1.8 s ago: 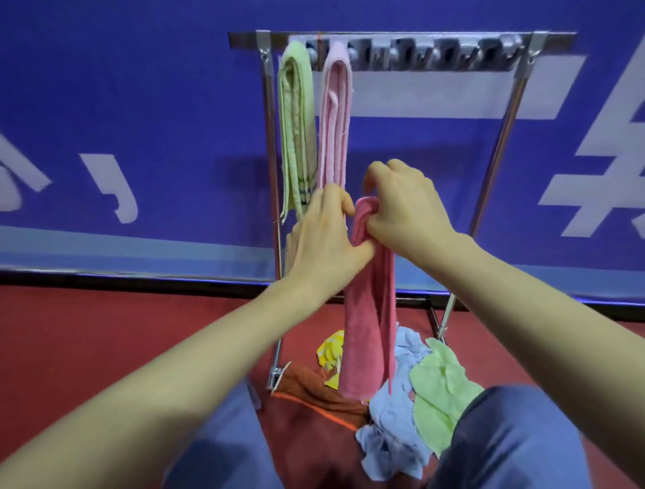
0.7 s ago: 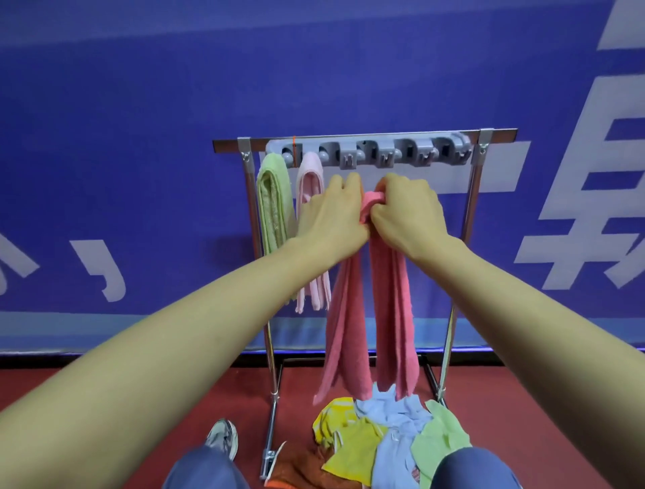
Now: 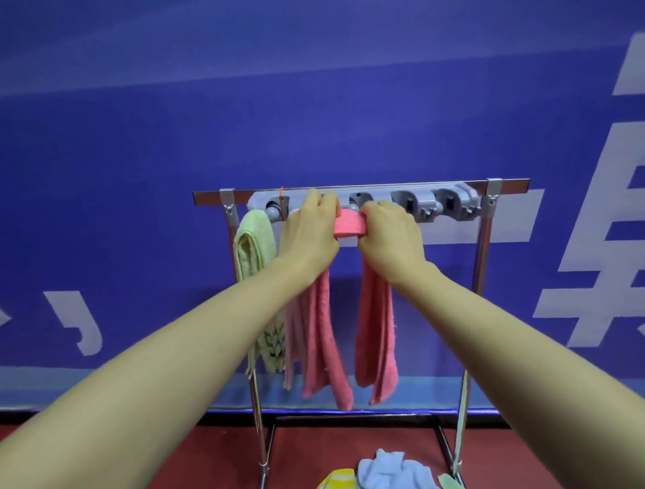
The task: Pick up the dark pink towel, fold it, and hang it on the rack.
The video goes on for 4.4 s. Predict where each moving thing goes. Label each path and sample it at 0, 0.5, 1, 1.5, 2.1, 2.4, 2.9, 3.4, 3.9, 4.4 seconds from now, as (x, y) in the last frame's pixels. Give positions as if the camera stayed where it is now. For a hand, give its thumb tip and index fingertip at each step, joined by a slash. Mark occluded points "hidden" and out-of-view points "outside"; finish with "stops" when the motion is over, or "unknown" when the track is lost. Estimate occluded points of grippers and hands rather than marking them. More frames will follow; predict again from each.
dark pink towel: (351, 302) (343, 292) (343, 303) (341, 284) (342, 294) (346, 296) (346, 295) (346, 292) (349, 297) (339, 294)
left hand: (316, 231)/(331, 212) (320, 219)/(332, 207) (332, 232)/(331, 212) (331, 304)/(333, 297) (316, 326)/(317, 324) (308, 326)/(312, 323) (329, 345)/(324, 349) (351, 352)/(338, 355) (335, 351)/(327, 353) (342, 368)/(339, 362)
right hand: (374, 227)/(368, 222) (364, 220)/(356, 210) (347, 234)/(350, 215) (349, 297)/(352, 298) (354, 316)/(363, 329) (357, 316)/(368, 329) (354, 317)/(365, 327) (351, 320)/(360, 331) (379, 335)/(384, 340) (354, 384)/(357, 372)

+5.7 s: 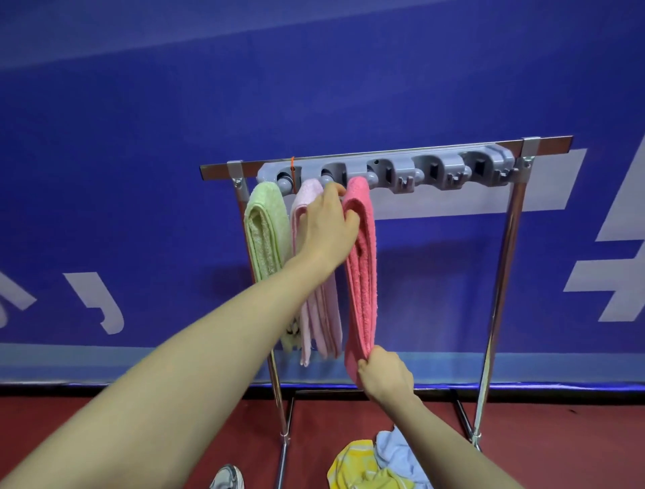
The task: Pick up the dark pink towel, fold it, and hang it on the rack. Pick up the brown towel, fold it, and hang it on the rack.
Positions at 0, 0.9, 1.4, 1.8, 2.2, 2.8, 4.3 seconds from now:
left hand: (344, 209)/(342, 195) (350, 183)/(354, 177) (351, 214)/(360, 180) (354, 191)/(355, 180) (359, 175)/(352, 180) (367, 231)/(345, 200) outside
right hand: (366, 357)/(373, 362) (373, 346)/(378, 349) (372, 357)/(376, 361) (374, 356)/(379, 360) (368, 342)/(372, 344) (363, 358)/(370, 360) outside

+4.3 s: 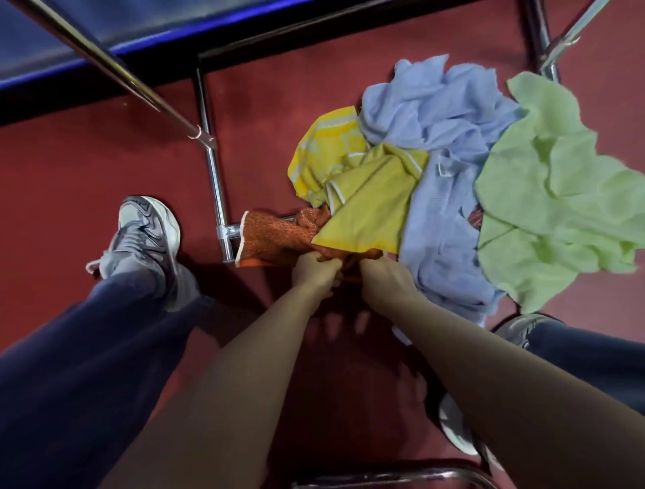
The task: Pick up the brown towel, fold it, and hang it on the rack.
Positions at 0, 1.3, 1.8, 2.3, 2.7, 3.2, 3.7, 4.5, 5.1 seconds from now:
brown towel with orange trim: (297, 240) hidden hidden hidden hidden hidden hidden (323, 457) (318, 387)

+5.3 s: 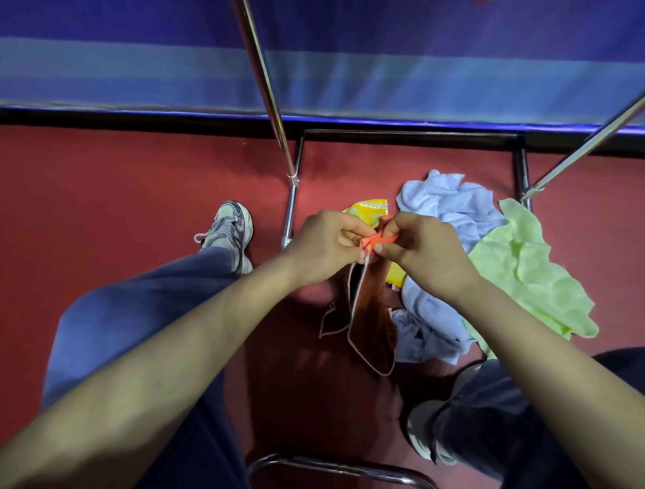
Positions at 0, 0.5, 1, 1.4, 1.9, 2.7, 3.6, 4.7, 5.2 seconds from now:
brown towel with orange trim: (369, 305) (371, 307) (369, 305) (395, 340) outside hidden hidden hidden hidden
left hand: (366, 258)/(375, 240) (370, 256)/(377, 247) (342, 245)/(340, 251) (330, 280)/(359, 224) unknown
right hand: (373, 246)/(384, 244) (373, 244)/(390, 248) (421, 254)/(430, 269) (471, 244)/(486, 241) unknown

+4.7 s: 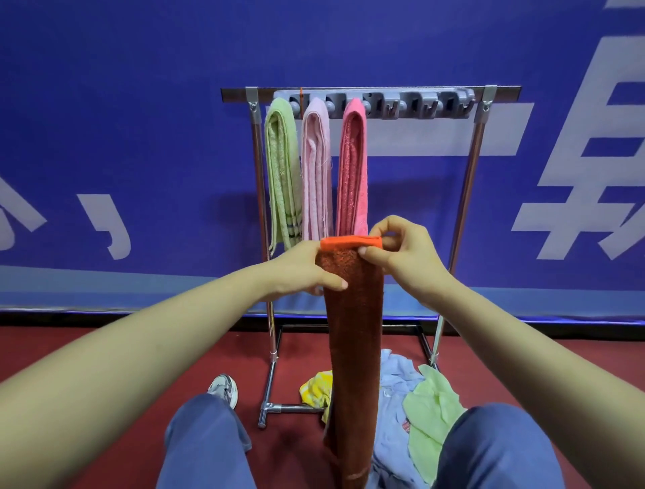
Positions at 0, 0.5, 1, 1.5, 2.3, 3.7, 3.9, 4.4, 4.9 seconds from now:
brown towel with orange trim: (355, 358) (356, 318) (336, 368) (340, 362) (320, 350) (318, 372) (322, 376) (334, 358) (341, 349)
left hand: (346, 287)/(351, 267) (356, 274)/(359, 266) (341, 269)/(354, 291) (337, 318)/(342, 318) (332, 338)/(330, 337) (335, 356)/(326, 354) (337, 363)/(334, 361) (324, 339)/(324, 337) (343, 355)/(337, 355)
right hand: (361, 251)/(372, 246) (363, 246)/(360, 260) (342, 308)/(330, 300) (351, 312)/(347, 327) (328, 349)/(321, 340) (338, 357)/(328, 339) (341, 366)/(340, 356) (332, 343)/(332, 335) (340, 344)/(335, 343)

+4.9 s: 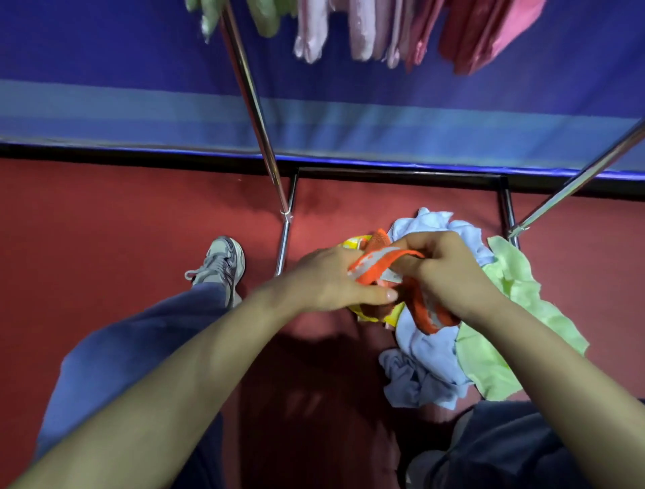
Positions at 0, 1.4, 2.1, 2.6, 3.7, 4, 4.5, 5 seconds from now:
brown towel with orange trim: (395, 274) outside (387, 471) (404, 459) (367, 355) (364, 350) stops
right hand: (392, 262)/(382, 261) outside outside outside (381, 278)/(371, 275) (383, 268)/(369, 273) (380, 272)/(366, 257) (366, 277)/(365, 261)

